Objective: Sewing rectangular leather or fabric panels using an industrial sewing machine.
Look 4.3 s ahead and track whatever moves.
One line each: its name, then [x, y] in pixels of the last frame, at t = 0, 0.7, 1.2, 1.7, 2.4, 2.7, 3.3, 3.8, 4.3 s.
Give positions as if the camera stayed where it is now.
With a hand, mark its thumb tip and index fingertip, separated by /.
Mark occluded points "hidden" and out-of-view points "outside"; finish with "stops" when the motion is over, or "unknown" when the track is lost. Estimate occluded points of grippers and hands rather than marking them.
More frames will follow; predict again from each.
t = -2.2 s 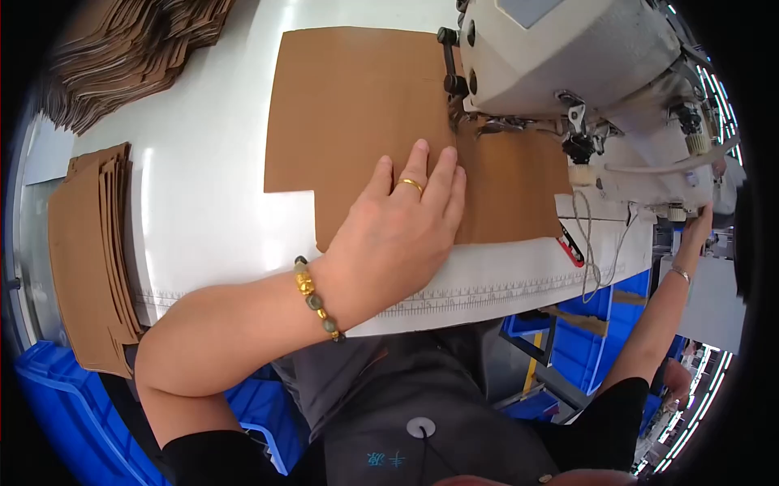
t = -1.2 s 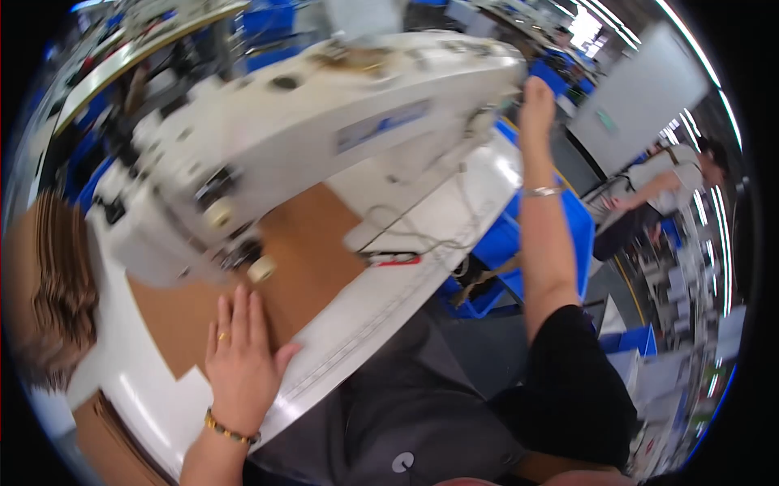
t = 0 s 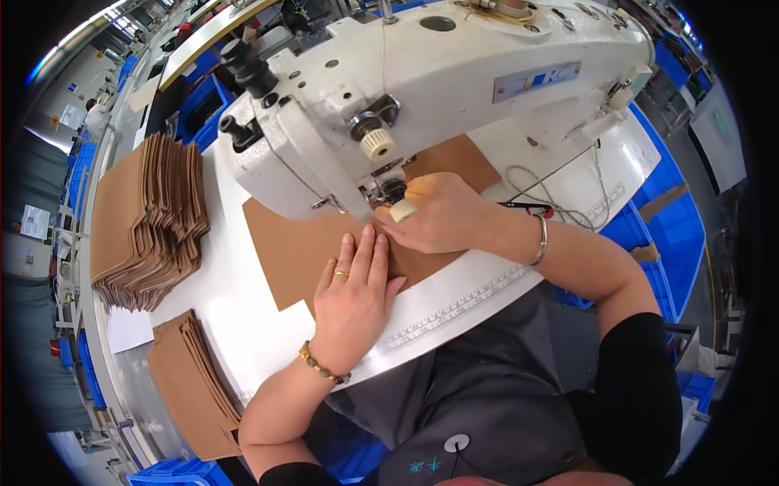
brown leather panel: [365, 227] [365, 227] [369, 222] [368, 220] [368, 216] [367, 212] [362, 206] [325, 286] [337, 280]
red-handled thread snips: [527, 208] [527, 208] [527, 208] [527, 208] [527, 208] [527, 208] [520, 204] [515, 201] [525, 191]
right hand: [393, 225]/[404, 218] [409, 235]/[407, 215] [405, 241]/[392, 204] [407, 238]/[393, 203] [407, 234]/[393, 201] [404, 230]/[393, 201] [406, 226]/[387, 215] [533, 217]/[524, 200] [536, 188]/[528, 180]

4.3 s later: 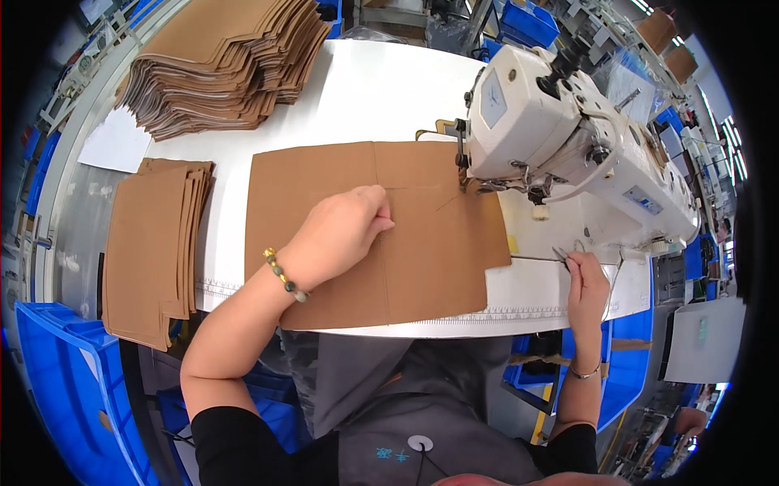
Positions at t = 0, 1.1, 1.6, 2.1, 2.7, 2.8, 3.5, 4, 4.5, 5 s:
brown leather panel: [380, 231] [371, 229] [371, 229] [371, 229] [371, 229] [365, 223] [166, 201] [138, 248] [148, 245] [148, 245]
red-handled thread snips: [566, 259] [430, 249] [545, 277] [545, 278] [530, 274] [538, 268] [553, 266] [555, 257] [556, 249] [555, 249]
left hand: [383, 224]/[375, 215] [375, 230]/[376, 221] [270, 348]/[267, 344] [260, 336]/[255, 335] [310, 350]/[306, 348] [277, 258]/[250, 247] [66, 206]/[51, 189] [77, 256]/[60, 249] [183, 63]/[176, 60] [208, 50]/[209, 56]
right hand: [571, 262]/[569, 253] [439, 259]/[446, 250] [545, 279]/[550, 267] [547, 279]/[551, 267] [534, 274]/[539, 262] [542, 269]/[546, 257] [555, 269]/[557, 259] [560, 263]/[563, 250] [561, 255]/[563, 244] [557, 257]/[562, 244]

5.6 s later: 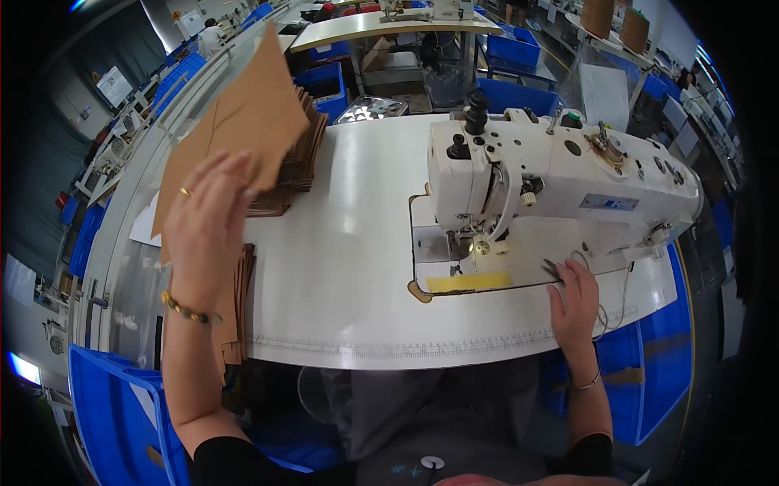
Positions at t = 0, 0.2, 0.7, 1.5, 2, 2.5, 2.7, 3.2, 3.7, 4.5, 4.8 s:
brown leather panel: [237, 140] [301, 267] [357, 269] [441, 254] [442, 248] [440, 249] [439, 248] [430, 248] stops
left hand: [248, 187]/[239, 185] [348, 327]/[346, 322] [371, 338]/[378, 302] [450, 320]/[446, 273] [439, 278]/[443, 258] [420, 255]/[430, 248] [425, 256]/[429, 243] [449, 295]/[440, 248] [453, 294]/[443, 247] stops
right hand: [553, 287]/[561, 267] [495, 316]/[496, 289] [463, 289]/[454, 269] [541, 261]/[529, 244] [466, 255]/[465, 248] [463, 281]/[458, 260] [467, 280]/[462, 253] [521, 278]/[523, 257] [719, 169]/[713, 173] [715, 194]/[708, 192] [715, 194]/[710, 191]

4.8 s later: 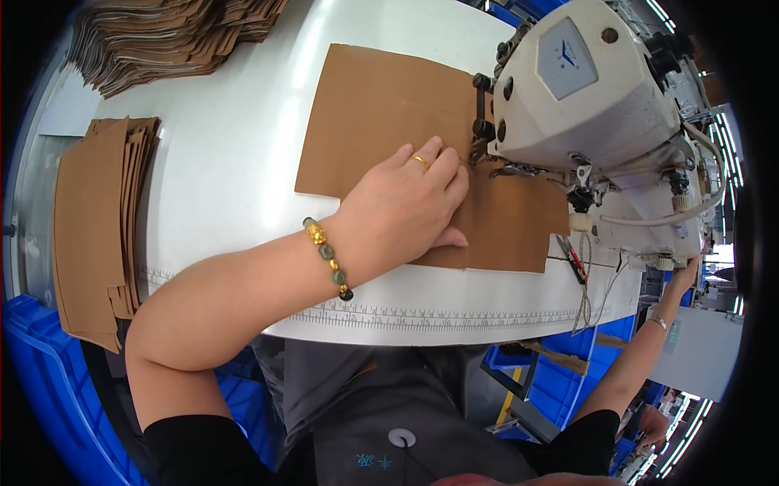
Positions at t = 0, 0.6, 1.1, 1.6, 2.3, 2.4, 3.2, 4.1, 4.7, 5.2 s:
brown leather panel: [447, 164] [446, 163] [446, 164] [439, 164] [426, 179] [427, 179] [428, 169] [430, 165] [359, 222] [374, 223]
red-handled thread snips: [572, 259] [572, 259] [572, 259] [572, 259] [572, 259] [572, 259] [572, 259] [572, 259] [575, 249] [477, 273]
left hand: [452, 233]/[458, 169] [452, 233]/[457, 171] [450, 231]/[456, 172] [446, 232]/[459, 169] [434, 235]/[442, 168] [434, 235]/[441, 167] [436, 220]/[444, 157] [436, 217]/[439, 154] [338, 289]/[342, 234] [361, 228]/[357, 219]
right hand: [696, 255]/[691, 247] [695, 256]/[690, 246] [692, 255]/[691, 247] [684, 269]/[684, 265] [474, 220]/[465, 199] [471, 222]/[462, 200] [471, 218]/[459, 190] [515, 208]/[502, 208] [575, 264]/[579, 253] [484, 268]/[485, 252]

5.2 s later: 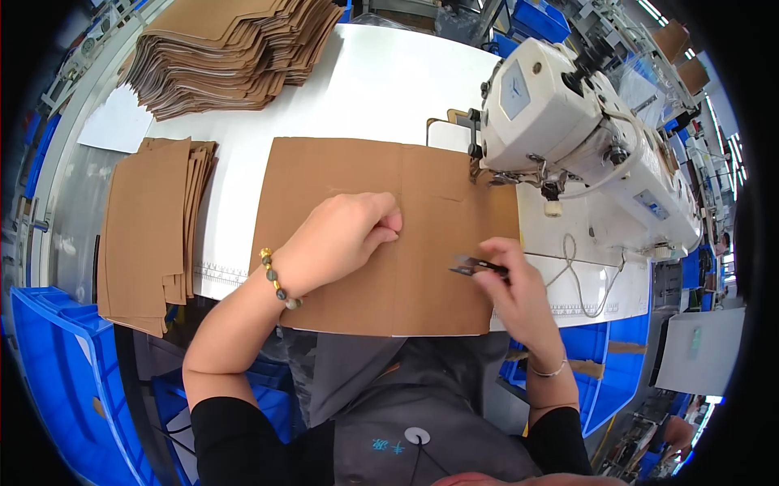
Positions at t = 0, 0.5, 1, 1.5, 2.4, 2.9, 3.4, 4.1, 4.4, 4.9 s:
brown leather panel: [396, 237] [390, 228] [390, 228] [390, 228] [390, 228] [390, 228] [414, 240] [349, 230] [135, 162] [133, 216]
red-handled thread snips: [482, 269] [420, 245] [423, 248] [564, 270] [557, 264] [555, 261] [557, 245] [563, 257] stops
left hand: [385, 235]/[382, 227] [394, 230]/[393, 222] [394, 228]/[388, 223] [270, 341]/[272, 336] [254, 312]/[251, 307] [317, 369]/[306, 368] [296, 220]/[281, 214] [226, 186]/[213, 180] [45, 180]/[47, 162] [79, 215]/[61, 193]
right hand: [488, 265]/[488, 253] [422, 258]/[444, 255] [429, 258]/[446, 258] [558, 272]/[560, 263] [554, 268]/[554, 258] [554, 265]/[559, 254] [544, 262]/[549, 242] [505, 292]/[500, 270] [518, 281]/[514, 264] [518, 279]/[515, 262]

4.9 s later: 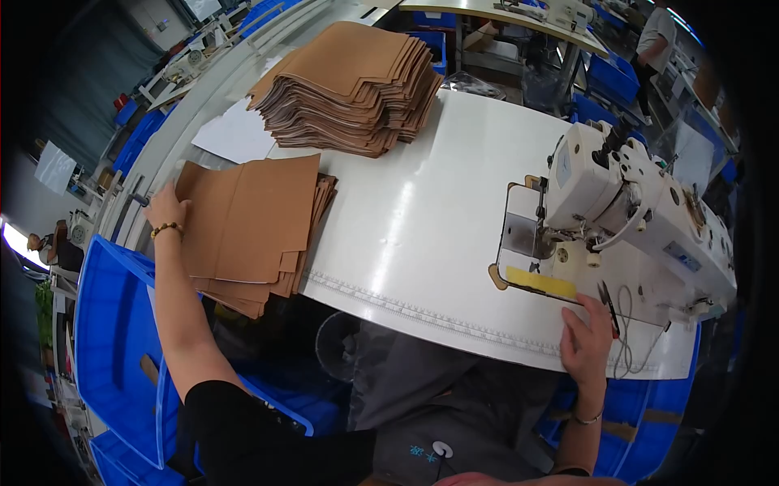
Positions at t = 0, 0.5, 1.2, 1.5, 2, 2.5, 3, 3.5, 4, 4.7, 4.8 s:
brown leather panel: [243, 219] [258, 217] [235, 225] [252, 232] [246, 231] [252, 240] [256, 237] [232, 226] stops
brown leather panel: [338, 57] [338, 57] [338, 57] [338, 57] [338, 57] [338, 57] [338, 57] [338, 57] [343, 57] [348, 36] [398, 121]
left hand: [189, 203]/[174, 179] [300, 225]/[291, 204] [263, 233]/[268, 209] [297, 249]/[289, 237] [268, 237]/[274, 225] [293, 281]/[290, 262] [293, 278]/[291, 252] [321, 169]/[317, 155] [343, 89]/[342, 92] [380, 96]/[376, 92] [420, 210]/[417, 204]
right hand: [570, 328]/[568, 311] [570, 329]/[569, 311] [572, 327]/[571, 310] [568, 326]/[567, 310] [572, 324]/[571, 308] [573, 324]/[571, 307] [574, 327]/[572, 308] [593, 317]/[595, 307] [601, 316]/[603, 309] [594, 323]/[600, 311] [577, 324]/[583, 309]

